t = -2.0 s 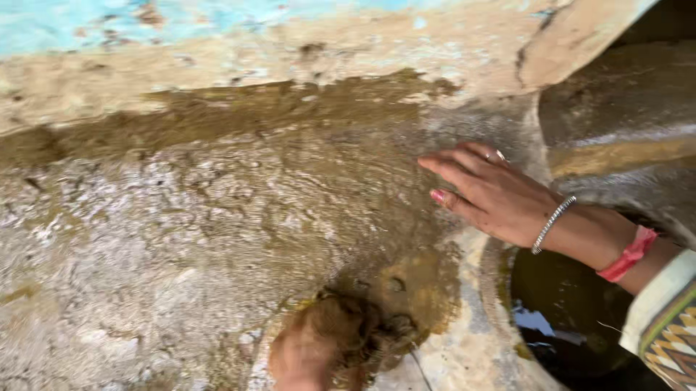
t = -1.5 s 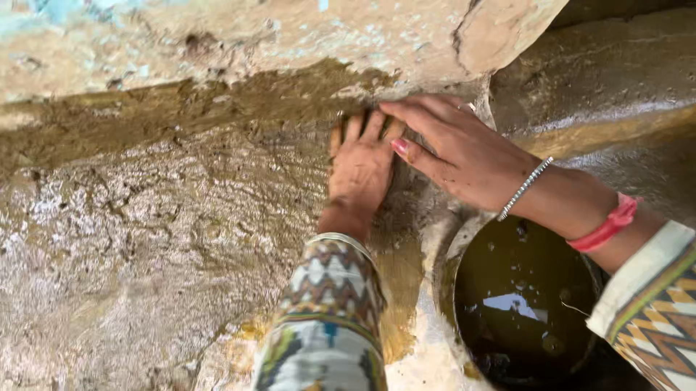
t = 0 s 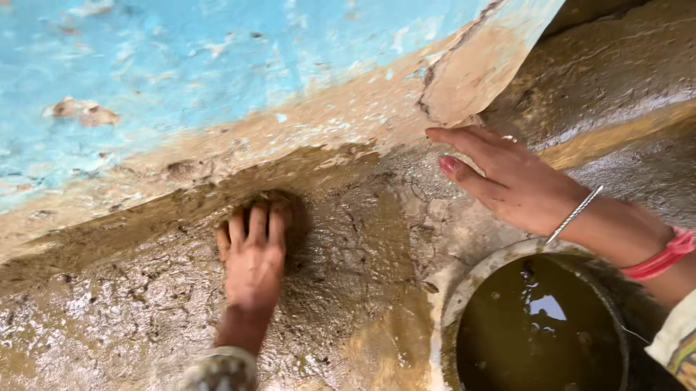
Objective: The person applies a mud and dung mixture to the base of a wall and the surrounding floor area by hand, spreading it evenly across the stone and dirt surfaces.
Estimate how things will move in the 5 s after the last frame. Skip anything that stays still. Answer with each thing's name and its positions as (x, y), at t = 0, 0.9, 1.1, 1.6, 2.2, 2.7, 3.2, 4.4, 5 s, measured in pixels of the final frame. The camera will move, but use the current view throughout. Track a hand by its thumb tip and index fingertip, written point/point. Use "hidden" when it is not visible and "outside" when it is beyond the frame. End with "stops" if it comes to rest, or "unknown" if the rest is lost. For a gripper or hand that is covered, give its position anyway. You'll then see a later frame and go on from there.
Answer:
mud-soaked cloth rag: (266, 212) (399, 162) (325, 176) (512, 313) (502, 294) (513, 334) (340, 369) (449, 240) (471, 152)
round grey bucket of mud slurry: (549, 331) (549, 331) (549, 331) (549, 331) (549, 331) (516, 335) (323, 365) (161, 334) hidden
left hand: (265, 245)/(286, 205) (449, 180)/(462, 160) (334, 216)/(350, 187) (505, 296)/(492, 261) (507, 335)/(517, 289) (544, 314)/(513, 269) (349, 378)/(334, 338) (465, 298)/(480, 261) (453, 179)/(491, 171)
right hand: (443, 168)/(427, 134) (461, 162)/(446, 124) (499, 178)/(484, 141) (574, 212)/(558, 173) (588, 235)/(571, 194) (570, 289)/(580, 255) (422, 346)/(430, 309) (535, 236)/(555, 199) (536, 191)/(549, 149)

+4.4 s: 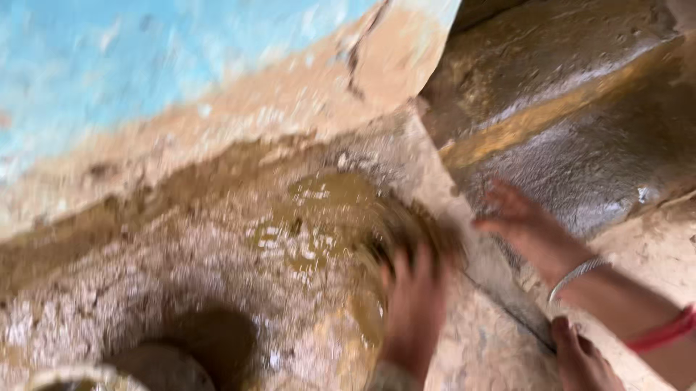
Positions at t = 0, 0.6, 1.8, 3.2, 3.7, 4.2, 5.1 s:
mud-soaked cloth rag: (405, 237) (413, 150) (385, 127) (367, 172) (297, 202) (335, 167) (402, 165)
left hand: (425, 291)/(435, 254) (400, 177)/(434, 166) (376, 153)/(393, 144) (380, 194)/(396, 181) (292, 219)/(286, 192) (337, 196)/(350, 172) (433, 188)/(437, 166)
right hand: (477, 226)/(496, 185) (474, 182)/(480, 141) (486, 160)/(498, 124) (466, 192)/(476, 150) (477, 188)/(469, 162) (485, 185)/(468, 178) (487, 182)/(485, 155)

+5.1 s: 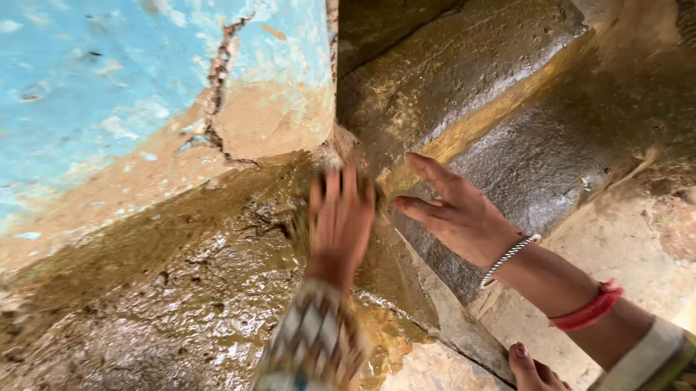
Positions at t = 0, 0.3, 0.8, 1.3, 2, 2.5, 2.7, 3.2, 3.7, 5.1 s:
mud-soaked cloth rag: (326, 198) (305, 211) (284, 198) (301, 205) (263, 216) (289, 235) (373, 281) (446, 297) (353, 271) (433, 304)
left hand: (363, 215)/(363, 191) (306, 243)/(325, 197) (293, 213)/(294, 208) (306, 239)/(302, 214) (271, 252)/(283, 218) (301, 260)/(284, 239) (394, 302)/(393, 279) (466, 349)/(466, 312) (404, 315)/(388, 288) (466, 319)/(443, 299)
right hand: (407, 205)/(401, 177) (432, 213)/(400, 204) (352, 222)/(371, 177) (349, 229)/(365, 173) (343, 239)/(361, 185) (381, 232)/(370, 198) (403, 242)/(410, 197) (432, 252)/(442, 203) (443, 230)/(450, 205) (402, 208)/(411, 167)

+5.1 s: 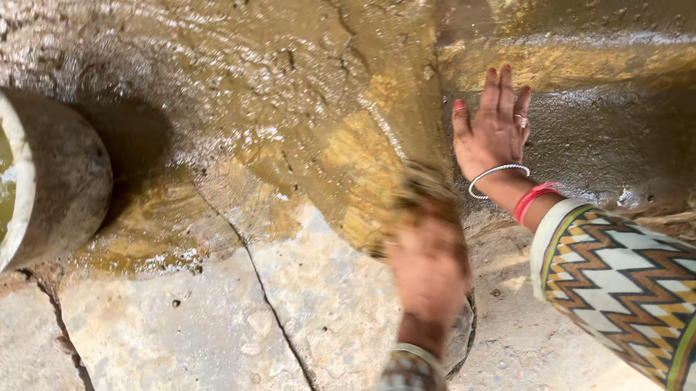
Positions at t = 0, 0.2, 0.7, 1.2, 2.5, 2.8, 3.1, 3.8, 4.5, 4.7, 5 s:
mud-soaked cloth rag: (424, 206) (427, 213) (257, 300) (178, 318) (320, 203) (335, 345) (335, 169) (415, 155) (444, 197) (456, 314) (399, 152)
left hand: (445, 236)/(436, 209) (436, 237)/(447, 218) (303, 314)/(285, 292) (199, 349)/(198, 314) (374, 270)/(364, 235) (354, 359)/(360, 326) (369, 196)/(351, 180) (458, 211)/(450, 188) (462, 236)/(463, 233) (466, 350)/(458, 356) (413, 211)/(422, 191)
right hand: (458, 106)/(496, 72) (424, 130)/(455, 86) (320, 180)/(340, 124) (214, 244)/(208, 184) (436, 194)/(469, 142) (472, 245)/(493, 197) (492, 228)/(517, 184) (526, 225)/(555, 187) (530, 233)/(560, 196) (537, 228)/(569, 191) (523, 229)/(554, 191)

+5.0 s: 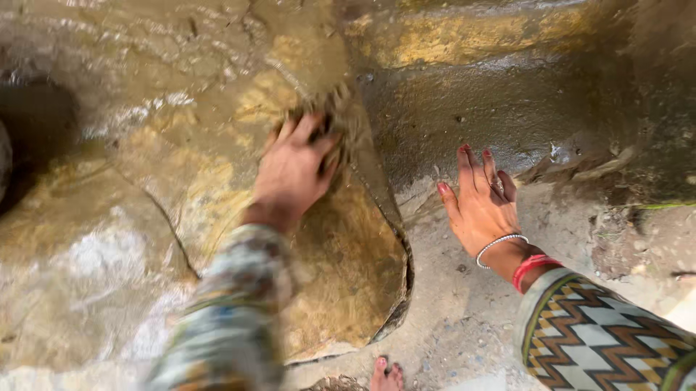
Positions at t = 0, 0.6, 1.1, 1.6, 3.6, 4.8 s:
mud-soaked cloth rag: (321, 128) (183, 328) (248, 319) outside outside outside
left hand: (341, 183)/(348, 164) (202, 380)/(202, 361) (241, 324)/(240, 290) outside/(17, 381) outside outside
right hand: (444, 190)/(466, 153) (306, 195)/(313, 140) (109, 285)/(81, 221) (50, 314)/(14, 252) outside outside

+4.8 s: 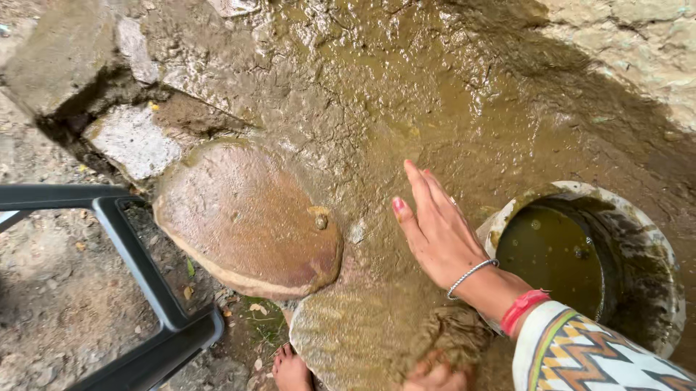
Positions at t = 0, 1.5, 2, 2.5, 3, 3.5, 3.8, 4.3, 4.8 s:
mud-soaked cloth rag: (448, 337) (357, 212) (362, 292) (240, 211) (382, 262) (403, 231) (198, 149) (389, 316) (268, 84)
left hand: (399, 318)/(411, 297) (357, 249)/(345, 219) (313, 311)/(296, 311) (257, 210)/(236, 190) (357, 327)/(343, 324) (393, 265)/(389, 236) (220, 178)/(209, 141) outside/(460, 373) (269, 122)/(275, 86)
right hand: (397, 201)/(412, 160) (384, 207)/(390, 161) (373, 212)/(379, 163) (368, 217)/(373, 165) (386, 211)/(391, 162) (373, 179)/(383, 128) (380, 163)/(397, 115) (381, 155)/(404, 108) (420, 150)/(445, 102)

